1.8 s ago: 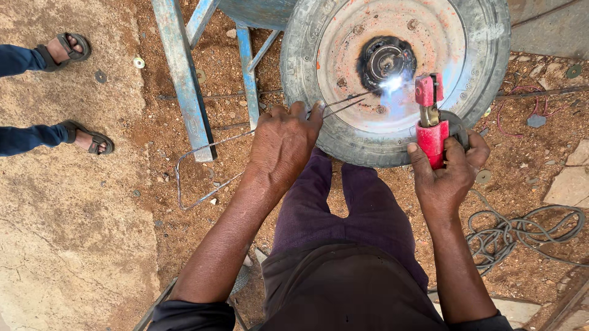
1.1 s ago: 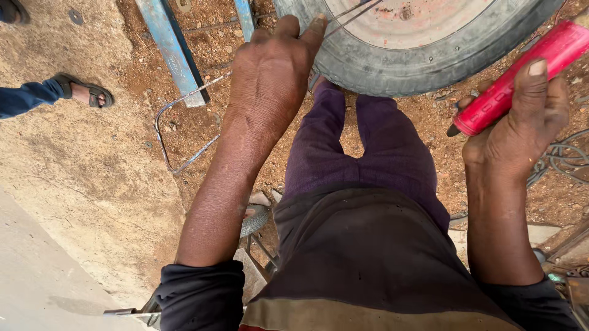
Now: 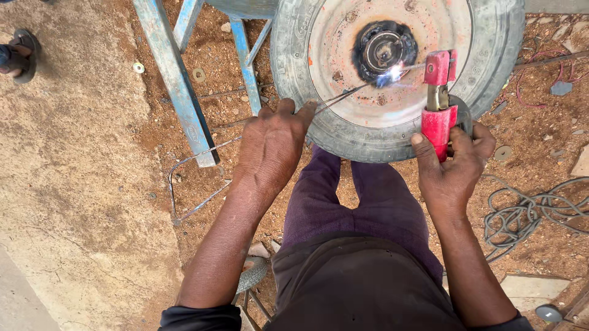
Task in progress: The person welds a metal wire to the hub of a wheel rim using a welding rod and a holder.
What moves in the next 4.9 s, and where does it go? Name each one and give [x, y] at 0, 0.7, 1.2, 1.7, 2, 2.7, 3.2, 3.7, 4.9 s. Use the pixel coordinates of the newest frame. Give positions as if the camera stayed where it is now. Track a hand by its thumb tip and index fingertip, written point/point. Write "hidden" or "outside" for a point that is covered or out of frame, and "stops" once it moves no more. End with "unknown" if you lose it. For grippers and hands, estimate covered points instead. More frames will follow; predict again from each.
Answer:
red welding electrode holder with rod: [438, 116] [440, 114] [445, 118] [438, 115] [438, 114] [444, 134] [451, 140] [441, 148] [420, 144]
bent U-shaped metal wire: [244, 140] [244, 140] [243, 140] [242, 139] [241, 138] [243, 134] [240, 132] [228, 121] [257, 128]
left hand: [293, 128]/[310, 102] [293, 129]/[311, 103] [293, 129]/[310, 103] [292, 128]/[311, 103] [290, 129]/[310, 103] [292, 123]/[310, 97] [288, 118]/[307, 95] [276, 108]/[290, 87] [302, 120]/[309, 91]
right hand: [415, 140]/[436, 132] [416, 137]/[436, 135] [420, 140]/[444, 133] [415, 140]/[440, 133] [416, 139]/[440, 132] [423, 160]/[448, 150] [449, 158]/[443, 157] [421, 181]/[445, 157] [404, 177]/[432, 152]

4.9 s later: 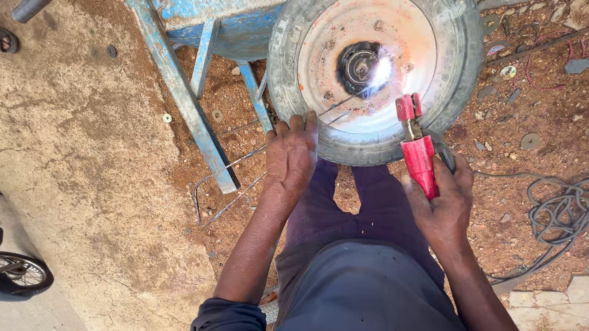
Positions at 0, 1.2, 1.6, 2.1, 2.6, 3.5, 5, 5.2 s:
red welding electrode holder with rod: [416, 147] [418, 144] [416, 144] [419, 142] [405, 157] [418, 141] [420, 148] [421, 147]
right hand: [405, 180]/[429, 153] [407, 178]/[428, 152] [406, 179]/[427, 153] [420, 176]/[436, 156] [411, 192]/[428, 163] [409, 176]/[430, 153] [412, 183]/[434, 156] [413, 181]/[433, 155]

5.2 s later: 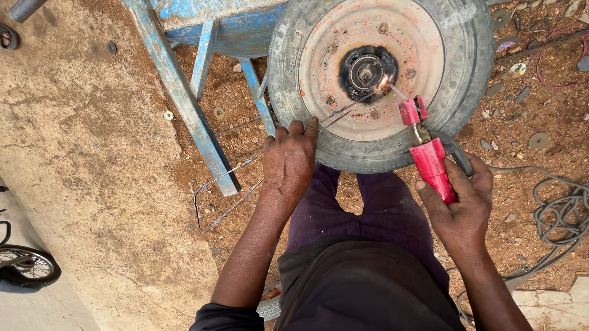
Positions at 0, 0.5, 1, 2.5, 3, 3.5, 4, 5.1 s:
red welding electrode holder with rod: [427, 149] [426, 149] [428, 146] [423, 150] [421, 149] [439, 152] hidden [423, 154]
bent U-shaped metal wire: [263, 155] [263, 156] [263, 155] [264, 153] [264, 154] [300, 194] [276, 171] [336, 213]
left hand: [303, 142]/[311, 118] [303, 142]/[311, 118] [303, 141]/[310, 117] [302, 142]/[312, 118] [302, 141]/[311, 118] [337, 162]/[334, 144] [321, 161]/[320, 153] [344, 175]/[344, 178]

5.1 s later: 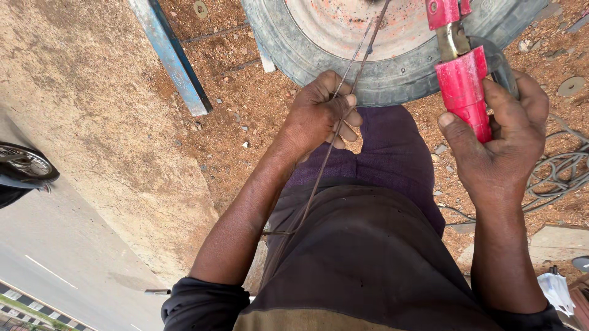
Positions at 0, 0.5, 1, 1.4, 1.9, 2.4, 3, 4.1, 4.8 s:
red welding electrode holder with rod: [460, 72] [462, 71] [458, 77] [462, 64] [463, 53] [461, 71] [460, 75] [462, 61] [459, 73]
bent U-shaped metal wire: [333, 143] [336, 142] [338, 141] [334, 141] [333, 135] [335, 141] [333, 136] [250, 109] [257, 103]
left hand: [349, 96]/[349, 100] [352, 99]/[354, 98] [352, 104]/[354, 103] [351, 98]/[352, 99] [351, 92]/[353, 93] [354, 103]/[355, 103] [354, 100]/[352, 100] [308, 59]/[314, 45] [312, 68]/[317, 53]
right hand: [447, 115]/[478, 86] [449, 121]/[483, 84] [444, 126]/[477, 90] [448, 117]/[481, 86] [450, 109]/[482, 74] [446, 122]/[481, 81] stops

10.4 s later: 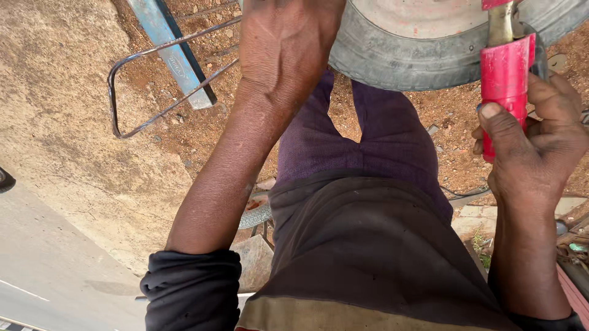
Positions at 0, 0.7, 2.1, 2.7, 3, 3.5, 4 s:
red welding electrode holder with rod: [506, 60] [483, 32] [484, 52] [489, 49] [484, 57] [488, 52] [490, 51]
bent U-shaped metal wire: [230, 28] [238, 16] [245, 32] [246, 29] stops
left hand: [308, 4]/outside outside [317, 24]/[320, 8] [318, 22]/[320, 6] [320, 20]/[322, 6] [319, 24]/[320, 12] [321, 24]/[323, 8]
right hand: [489, 106]/[507, 85] [469, 89]/[493, 64] [471, 102]/[501, 68] [476, 100]/[506, 68] [470, 108]/[503, 76] [472, 102]/[504, 69] [474, 101]/[507, 68]

